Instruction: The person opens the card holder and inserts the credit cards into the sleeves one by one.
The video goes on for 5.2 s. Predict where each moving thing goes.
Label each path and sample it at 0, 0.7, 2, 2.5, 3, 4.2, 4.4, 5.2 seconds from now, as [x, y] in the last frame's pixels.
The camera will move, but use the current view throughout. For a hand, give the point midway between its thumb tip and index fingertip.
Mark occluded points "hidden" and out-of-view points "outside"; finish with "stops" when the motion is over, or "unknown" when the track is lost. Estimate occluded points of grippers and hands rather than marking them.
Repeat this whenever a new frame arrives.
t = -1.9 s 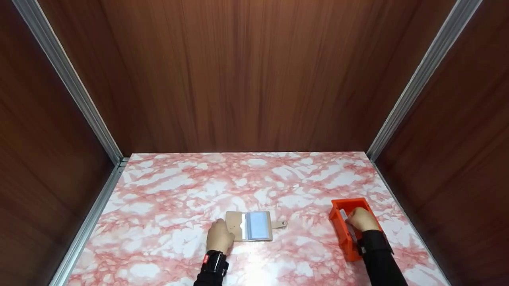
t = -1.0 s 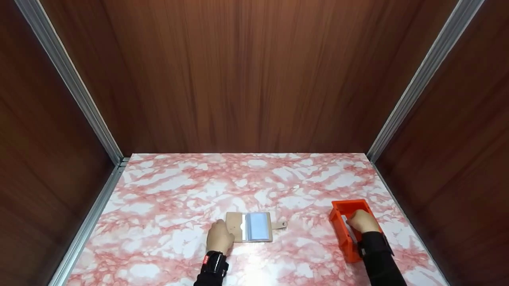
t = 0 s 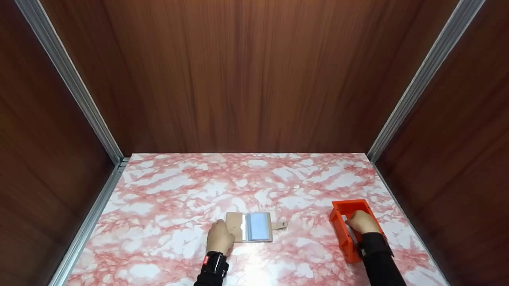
silver-grey credit card: [348, 226] [348, 226] hidden hidden [350, 223] [351, 209] [348, 207] [327, 203]

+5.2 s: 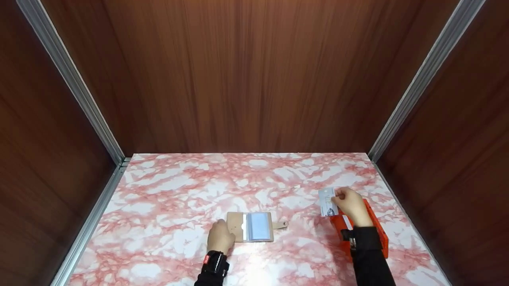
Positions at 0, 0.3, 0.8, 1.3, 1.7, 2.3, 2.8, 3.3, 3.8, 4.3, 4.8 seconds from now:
silver-grey credit card: [328, 203] [318, 203] [303, 208] [291, 212] [286, 214] [280, 217] [269, 221] [263, 223] [261, 223] [259, 222] [251, 221]
left hand: [232, 230] [232, 229] [232, 230] [232, 229] [234, 227] [239, 215] [255, 212] [257, 213] [258, 215] [256, 215] [248, 213]
right hand: [338, 194] [328, 196] [313, 202] [302, 206] [297, 207] [289, 211] [279, 215] [274, 218] stops

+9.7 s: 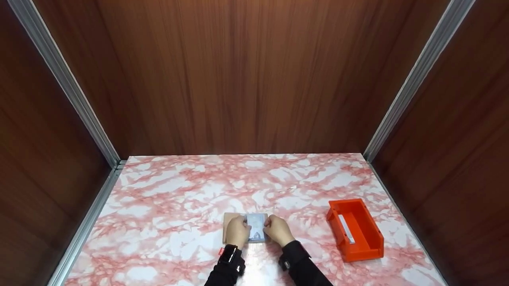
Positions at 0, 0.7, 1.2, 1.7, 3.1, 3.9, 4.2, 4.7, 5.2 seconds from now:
left hand: [252, 221] [246, 216] [239, 215] [232, 215] [229, 222] stops
right hand: [271, 224] [271, 224] [271, 225] [271, 225] [271, 224] [270, 225] [270, 223] [270, 217] [267, 211]

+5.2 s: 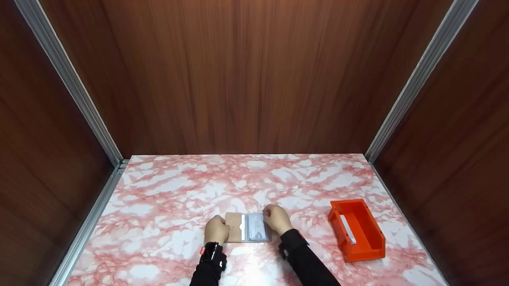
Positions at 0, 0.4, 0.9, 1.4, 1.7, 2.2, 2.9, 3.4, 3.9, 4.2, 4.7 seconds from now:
silver-grey credit card: [257, 226] [257, 226] [257, 226] [257, 226] [257, 226] [257, 226] [256, 225] [253, 224] [249, 224] [246, 224] [243, 224]
right hand: [268, 211] [268, 211] [267, 211] [267, 212] [267, 212] [267, 209] [265, 207] [262, 206] [254, 206] [250, 207] [248, 209]

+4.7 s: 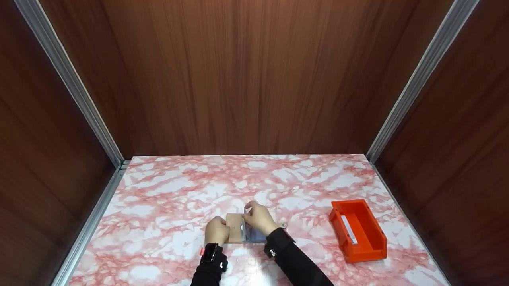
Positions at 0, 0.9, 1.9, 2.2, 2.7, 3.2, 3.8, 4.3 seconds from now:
right hand: [249, 210] [249, 210] [270, 204] [280, 205] [297, 204] [311, 202] [336, 201] [350, 205]

